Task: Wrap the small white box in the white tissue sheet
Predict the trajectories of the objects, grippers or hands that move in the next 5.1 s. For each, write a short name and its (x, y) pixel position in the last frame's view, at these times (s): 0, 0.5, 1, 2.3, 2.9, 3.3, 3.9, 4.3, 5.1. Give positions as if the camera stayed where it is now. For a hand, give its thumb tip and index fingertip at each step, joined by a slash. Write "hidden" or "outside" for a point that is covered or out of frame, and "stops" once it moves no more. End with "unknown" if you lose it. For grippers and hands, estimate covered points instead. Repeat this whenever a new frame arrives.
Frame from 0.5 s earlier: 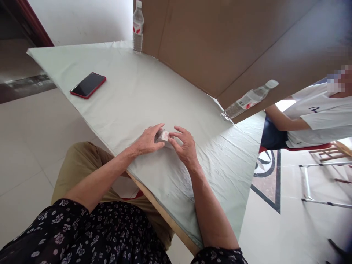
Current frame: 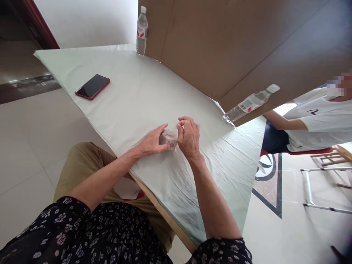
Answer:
small white box with red logo: hidden hidden hidden (171, 139) (171, 139) (171, 139) (171, 140) (206, 149) (207, 149)
white tissue sheet: (169, 138) (173, 138) (173, 135) (176, 133) (171, 131) (171, 136) (171, 139) (168, 138) (166, 137)
left hand: (171, 146)/(168, 125) (169, 141)/(170, 130) (166, 141)/(170, 129) (160, 133)/(163, 125) (157, 128)/(157, 132) (160, 129)/(154, 144) (162, 151)/(165, 135) (162, 149)/(163, 134) (169, 136)/(172, 131)
right hand: (179, 125)/(176, 127) (188, 102)/(187, 105) (174, 135)/(179, 138) (193, 131)/(192, 129) (181, 136)/(180, 133) (174, 162)/(168, 159) (169, 143)/(171, 132) (204, 150)/(209, 142) (168, 147)/(170, 137)

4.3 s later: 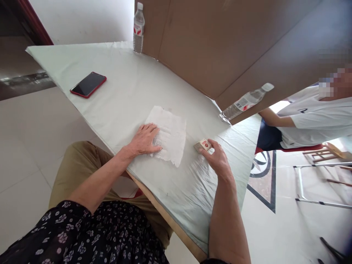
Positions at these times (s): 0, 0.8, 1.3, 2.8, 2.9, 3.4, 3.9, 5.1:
small white box with red logo: (203, 147) (203, 146) (203, 146) (203, 146) (203, 146) (173, 134) (165, 137) (169, 136)
white tissue sheet: (165, 136) (163, 135) (166, 138) (165, 138) (165, 138) (165, 138) (165, 138) (170, 129)
left hand: (159, 147)/(161, 132) (167, 134)/(169, 129) (165, 129)/(162, 119) (152, 154)/(157, 133) (152, 153)/(157, 132) (150, 146)/(155, 130) (149, 147)/(155, 131) (156, 144)/(160, 139)
right hand: (201, 147)/(205, 140) (165, 145)/(168, 135) (172, 136)/(170, 132) (181, 150)/(185, 141) (191, 148)/(199, 139) (176, 141)/(179, 130) (167, 141)/(169, 132) (173, 143)/(172, 145)

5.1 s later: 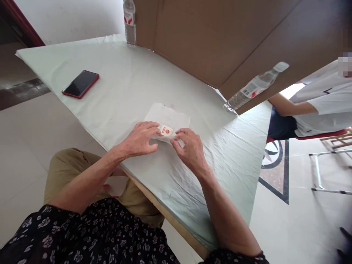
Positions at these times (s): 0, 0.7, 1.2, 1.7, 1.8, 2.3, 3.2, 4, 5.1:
white tissue sheet: (168, 125) (167, 128) (167, 129) (163, 127) (164, 127) (164, 127) (172, 129) (173, 134) (169, 129)
left hand: (155, 142)/(159, 137) (163, 133)/(159, 135) (163, 136)/(160, 136) (149, 133)/(150, 129) (147, 133)/(147, 128) (151, 135)/(148, 131) (160, 133)/(161, 134) (162, 139)/(164, 141) (164, 140)/(168, 137)
right hand: (172, 140)/(172, 142) (169, 136)/(172, 139) (177, 136)/(175, 132) (161, 144)/(159, 139) (160, 143)/(158, 138) (160, 142)/(158, 138) (160, 146)/(160, 143) (177, 141)/(186, 132) (173, 135)/(177, 124)

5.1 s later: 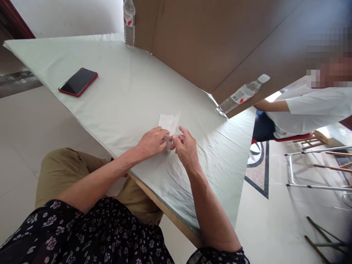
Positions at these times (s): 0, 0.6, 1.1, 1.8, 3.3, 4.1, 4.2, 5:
white tissue sheet: (168, 130) (167, 130) (168, 131) (168, 131) (168, 138) (163, 147) (162, 147) (166, 136)
left hand: (163, 140)/(167, 137) (164, 140)/(166, 133) (164, 140)/(166, 130) (164, 141)/(170, 136) (164, 140)/(164, 125) (158, 148)/(164, 140) (159, 146)/(165, 140) (165, 139)/(169, 129)
right hand: (172, 135)/(176, 125) (171, 146)/(173, 127) (178, 131)/(178, 120) (175, 130)/(173, 122) (171, 138)/(170, 138) (167, 150)/(164, 148) (167, 149)/(164, 147) (166, 137)/(168, 126)

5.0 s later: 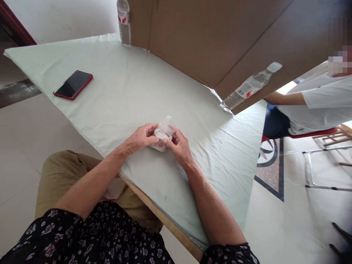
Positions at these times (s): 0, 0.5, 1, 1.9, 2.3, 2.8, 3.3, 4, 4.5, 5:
small white box with red logo: (160, 143) (160, 142) (160, 142) (156, 133) (157, 134) (159, 134) (159, 134) (158, 139) (162, 144) hidden
white tissue sheet: (162, 136) (162, 135) (161, 137) (156, 133) (157, 135) (159, 134) (159, 135) (160, 136) (167, 138) (168, 132)
left hand: (160, 140)/(165, 129) (160, 140)/(165, 130) (159, 141)/(164, 130) (152, 125)/(157, 125) (153, 127)/(158, 128) (152, 140)/(157, 119) (153, 142)/(157, 120) (159, 143)/(162, 121) (163, 154)/(165, 125) (165, 150)/(165, 122)
right hand: (162, 138)/(165, 125) (162, 136)/(167, 124) (162, 118)/(163, 120) (159, 133)/(156, 129) (153, 141)/(156, 121) (155, 141)/(159, 122) (162, 133)/(163, 124) (173, 125)/(170, 126) (187, 118)/(184, 118) (177, 121)/(179, 129)

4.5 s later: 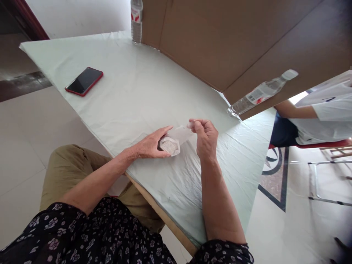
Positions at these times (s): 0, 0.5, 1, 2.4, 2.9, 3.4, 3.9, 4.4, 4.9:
small white box with red logo: (169, 146) hidden hidden (172, 139) (172, 139) (173, 139) (204, 150) stops
white tissue sheet: (174, 140) (176, 133) (174, 133) (173, 131) (171, 138) (170, 140) (168, 139) (166, 138) (165, 138)
left hand: (169, 155)/(173, 126) (171, 152)/(173, 124) (168, 142)/(170, 130) (159, 140)/(163, 119) (164, 135)/(166, 134) (163, 156)/(165, 140) (161, 147)/(163, 132) (154, 155)/(157, 129) (161, 137)/(162, 123)
right hand: (196, 121)/(193, 121) (186, 123)/(187, 132) (178, 129)/(182, 130) (185, 133)/(185, 130) unknown

